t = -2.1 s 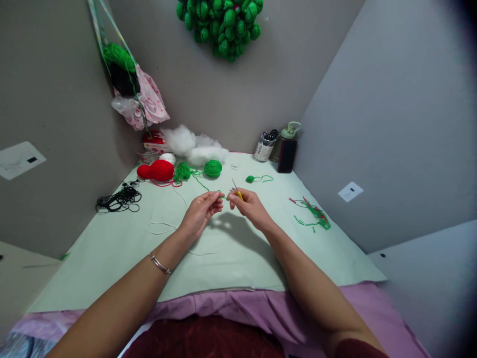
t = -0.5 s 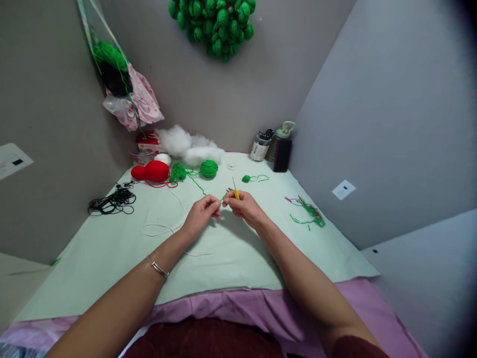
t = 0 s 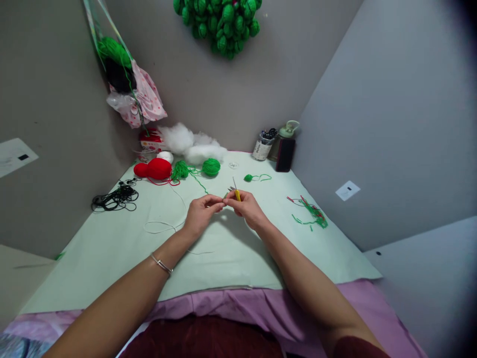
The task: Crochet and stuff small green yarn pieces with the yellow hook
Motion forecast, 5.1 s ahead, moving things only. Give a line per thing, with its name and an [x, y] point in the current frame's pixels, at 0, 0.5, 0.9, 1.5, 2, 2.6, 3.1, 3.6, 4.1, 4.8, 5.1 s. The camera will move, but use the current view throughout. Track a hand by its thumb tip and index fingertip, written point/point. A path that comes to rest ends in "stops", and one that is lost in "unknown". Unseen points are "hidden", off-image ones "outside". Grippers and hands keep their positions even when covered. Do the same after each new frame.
yellow crochet hook: [238, 195] [242, 197] [246, 189] [227, 211] [247, 186] [250, 213] [250, 219] [252, 240] [258, 259] [254, 243] [250, 233]
small green crochet piece with working strand: [224, 202] [222, 200] [221, 197] [217, 196] [223, 196] [225, 216] [223, 224] [219, 246] [215, 259] [224, 255] [232, 245]
left hand: [227, 204]/[224, 202] [223, 196]/[219, 200] [220, 194]/[216, 198] [221, 197]/[216, 200] [224, 193]/[221, 198] [226, 215]/[222, 219] [223, 226]/[217, 232] [225, 247]/[215, 251] [219, 256]/[215, 263] [199, 206]/[201, 211] [197, 197]/[221, 200]
right hand: [223, 199]/[227, 201] [245, 178]/[234, 194] [230, 189]/[233, 192] [225, 201]/[213, 200] [239, 184]/[233, 189] [234, 212]/[228, 208] [232, 218]/[227, 217] [230, 246]/[224, 244] [229, 269]/[221, 266] [239, 247]/[231, 248] [239, 234]/[233, 236]

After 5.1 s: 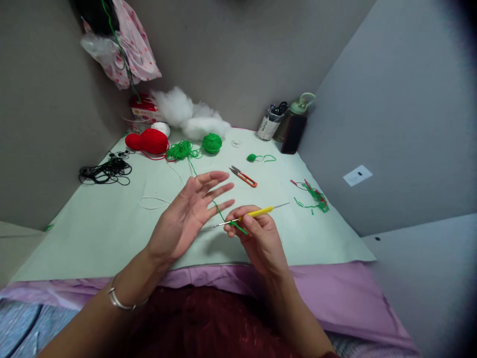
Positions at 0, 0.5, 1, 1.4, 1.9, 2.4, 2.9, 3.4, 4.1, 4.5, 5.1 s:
yellow crochet hook: [256, 213] [274, 229] [269, 237] [255, 267] [268, 239] [267, 226] [269, 210] [260, 217] [265, 214] [258, 215] [240, 213]
small green crochet piece with working strand: [235, 225] [232, 219] [230, 218] [224, 221] [228, 219] [230, 221] [227, 219] [213, 207] [220, 214] [223, 222] [215, 213]
left hand: [197, 170]/[225, 175] [220, 203]/[238, 187] [235, 219]/[235, 196] [230, 221]/[227, 187] [231, 220]/[228, 191] [234, 220]/[232, 204] [229, 216]/[228, 206] [217, 209]/[217, 202] [224, 214]/[227, 203] [229, 218]/[225, 219] [218, 210]/[215, 212]
right hand: [244, 214]/[237, 215] [247, 221]/[241, 218] [241, 225]/[234, 218] [232, 238]/[221, 231] [237, 226]/[232, 222] [243, 217]/[238, 213] [255, 209]/[250, 204] [257, 226]/[251, 221] [273, 209]/[257, 213] [262, 210]/[248, 214] [256, 203]/[225, 207]

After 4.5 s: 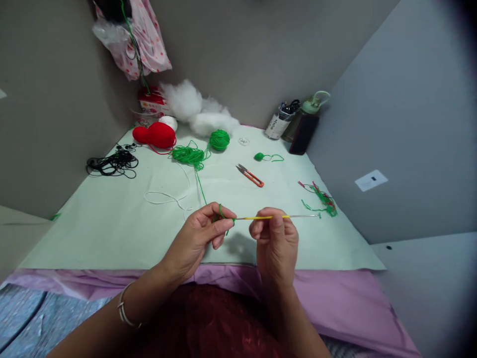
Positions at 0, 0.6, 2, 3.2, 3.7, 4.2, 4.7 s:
yellow crochet hook: [268, 217] [249, 214] [256, 261] [286, 223] [280, 219] [285, 243] [274, 232]
small green crochet piece with working strand: [232, 222] [223, 212] [230, 223] [228, 216] [233, 224] [233, 219] [235, 221]
left hand: [238, 219]/[233, 219] [227, 209]/[223, 211] [237, 220]/[236, 199] [234, 220]/[238, 201] [236, 222]/[240, 207] [236, 220]/[240, 205] [240, 220]/[239, 203]
right hand: [273, 212]/[257, 215] [267, 204]/[233, 207] [236, 231]/[228, 221] [264, 218]/[253, 218] [267, 216]/[252, 219] [253, 230]/[244, 222] [248, 225]/[238, 219]

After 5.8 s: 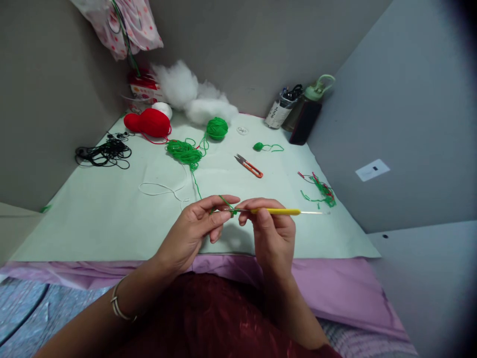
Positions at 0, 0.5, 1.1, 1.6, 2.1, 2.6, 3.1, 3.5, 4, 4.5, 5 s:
yellow crochet hook: [276, 211] [244, 254] [273, 220] [285, 214] [286, 213] [283, 214] [261, 249] [273, 224] [274, 213] [279, 252] [275, 223]
left hand: [233, 211]/[239, 201] [234, 212]/[235, 190] [234, 208]/[238, 199] [229, 208]/[235, 197] [233, 210]/[236, 198] [235, 208]/[236, 195] [233, 210]/[236, 195] [236, 214]/[238, 197] [234, 211]/[236, 195] [236, 216]/[235, 193] [235, 213]/[240, 200]
right hand: [258, 208]/[248, 207] [234, 227]/[225, 215] [249, 214]/[239, 210] [263, 210]/[252, 208] [267, 212]/[251, 211] [259, 211]/[248, 208] [242, 225]/[231, 215] [244, 218]/[234, 210] [255, 209]/[246, 208] [247, 232]/[236, 222] [251, 214]/[240, 210]

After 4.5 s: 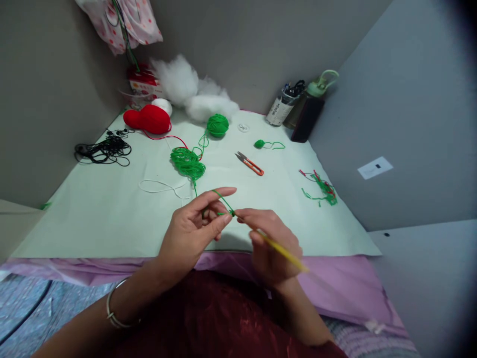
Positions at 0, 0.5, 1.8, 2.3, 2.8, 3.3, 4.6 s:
yellow crochet hook: [280, 250] [276, 221] [276, 211] [259, 252] [276, 220] [281, 224] [256, 283]
small green crochet piece with working strand: [232, 213] [233, 212] [235, 212] [230, 209] [234, 211] [227, 207] [213, 251]
loose tangled bundle of green yarn: [188, 163] [188, 163] [188, 163] [188, 163] [188, 163] [188, 163] [186, 175]
left hand: [236, 214]/[235, 191] [235, 211]/[240, 197] [235, 210]/[237, 197] [232, 209]/[233, 185] [236, 211]/[239, 195] [229, 206]/[234, 191] [216, 241]/[214, 244]
right hand: [247, 230]/[237, 220] [252, 212]/[240, 208] [257, 207]/[246, 207] [239, 224]/[226, 218] [250, 212]/[238, 208] [254, 214]/[244, 208] [196, 204]/[188, 207]

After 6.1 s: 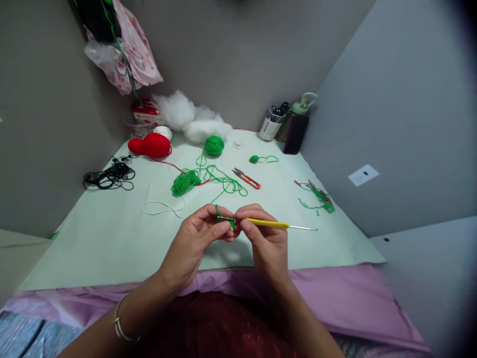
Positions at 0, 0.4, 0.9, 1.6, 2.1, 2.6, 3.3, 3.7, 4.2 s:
yellow crochet hook: [265, 223] [266, 227] [264, 226] [265, 232] [261, 229] [268, 245] [264, 238] [263, 235] [269, 263]
small green crochet piece with working strand: [232, 223] [233, 224] [230, 226] [233, 228] [231, 229] [230, 231] [231, 233] [230, 232] [227, 230]
left hand: [234, 220]/[232, 217] [235, 225]/[233, 207] [230, 225]/[228, 206] [230, 227]/[229, 212] [234, 227]/[231, 213] [228, 226]/[228, 212] [230, 233]/[228, 210] [231, 232]/[229, 207] [226, 226]/[223, 208]
right hand: [240, 221]/[236, 219] [238, 223]/[235, 220] [238, 225]/[234, 223] [239, 226]/[235, 223] [235, 226]/[234, 223] [236, 233]/[233, 230] [234, 233]/[230, 230] [238, 230]/[232, 228] [239, 246]/[230, 239]

